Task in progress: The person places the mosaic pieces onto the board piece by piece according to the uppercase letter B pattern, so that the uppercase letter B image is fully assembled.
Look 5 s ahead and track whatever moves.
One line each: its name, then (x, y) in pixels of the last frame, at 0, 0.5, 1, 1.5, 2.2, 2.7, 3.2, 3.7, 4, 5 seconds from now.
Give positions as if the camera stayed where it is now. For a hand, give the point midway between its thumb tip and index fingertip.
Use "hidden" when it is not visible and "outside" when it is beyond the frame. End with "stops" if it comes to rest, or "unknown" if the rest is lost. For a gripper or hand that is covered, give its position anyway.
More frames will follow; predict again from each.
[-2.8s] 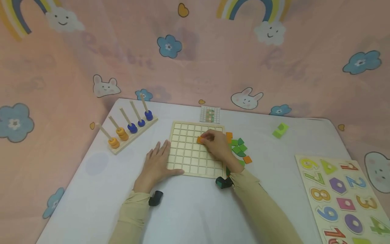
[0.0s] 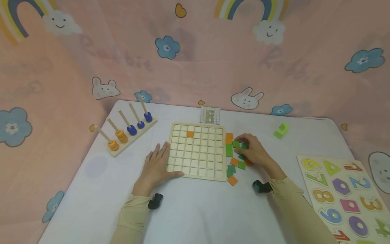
light green square tile: (236, 144) (235, 141) (215, 139) (203, 136) (197, 135) stops
dark green quarter-circle tile: (244, 146) (244, 146) (244, 146) (244, 146) (244, 146) (244, 146) (244, 146) (244, 146) (247, 147) (222, 137)
right hand: (240, 144) (239, 140) (222, 137) (209, 134) (203, 133) (207, 134) (232, 141) (249, 146) (249, 147) (226, 138)

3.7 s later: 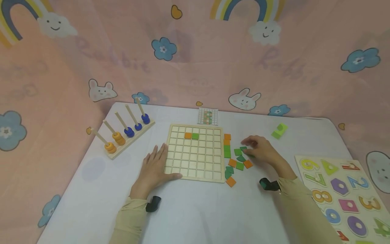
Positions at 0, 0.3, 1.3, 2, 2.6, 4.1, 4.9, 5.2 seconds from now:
dark green quarter-circle tile: (243, 148) (244, 148) (219, 138) (203, 137) stops
right hand: (247, 147) (247, 148) (224, 139) (208, 137) (208, 136) (233, 151) stops

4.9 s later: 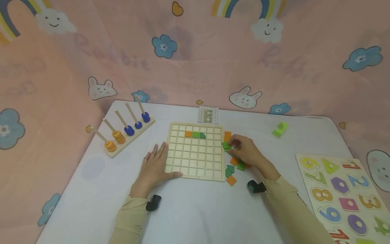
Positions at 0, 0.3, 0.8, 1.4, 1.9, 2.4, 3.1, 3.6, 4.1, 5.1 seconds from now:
light green square tile: (226, 145) (231, 147) (225, 142) (195, 141) (188, 140) stops
orange square tile: (227, 140) (227, 140) (227, 140) (227, 140) (227, 140) (227, 140) (227, 140) (227, 140) (227, 141) (205, 142)
right hand: (233, 148) (236, 148) (228, 142) (202, 141) (195, 138) (196, 139) (224, 141) (235, 139) (233, 141) (209, 142)

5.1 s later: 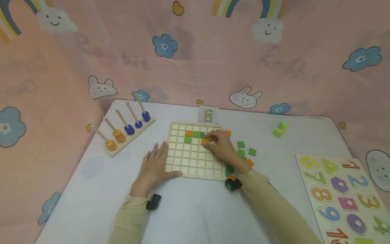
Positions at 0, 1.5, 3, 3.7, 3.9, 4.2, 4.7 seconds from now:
orange square tile: (228, 134) (228, 134) (224, 136) (190, 145) (188, 146) stops
right hand: (210, 142) (236, 138) (227, 138) (197, 144) (194, 144) (194, 145) (212, 144)

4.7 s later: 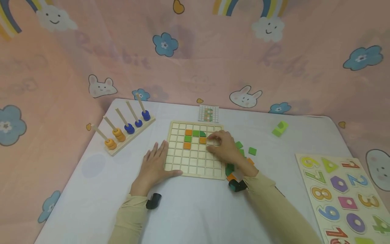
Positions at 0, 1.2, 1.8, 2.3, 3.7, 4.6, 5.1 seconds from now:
light green square tile: (239, 145) (232, 144) (215, 142) (196, 145) stops
dark green quarter-circle tile: (231, 166) (231, 166) (231, 166) (231, 166) (231, 166) (231, 166) (224, 152)
right hand: (213, 143) (238, 144) (222, 140) (204, 143) (239, 158) (236, 166) (227, 150)

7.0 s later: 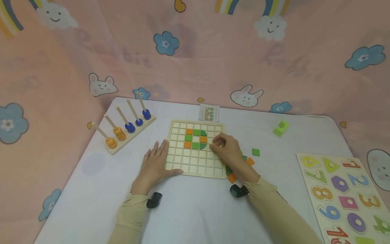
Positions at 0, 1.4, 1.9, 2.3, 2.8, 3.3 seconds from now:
light green square tile: (256, 152) (255, 152) (239, 147) (218, 148) (193, 151) (188, 152)
right hand: (217, 144) (258, 152) (243, 147) (222, 148) (197, 152) (191, 153)

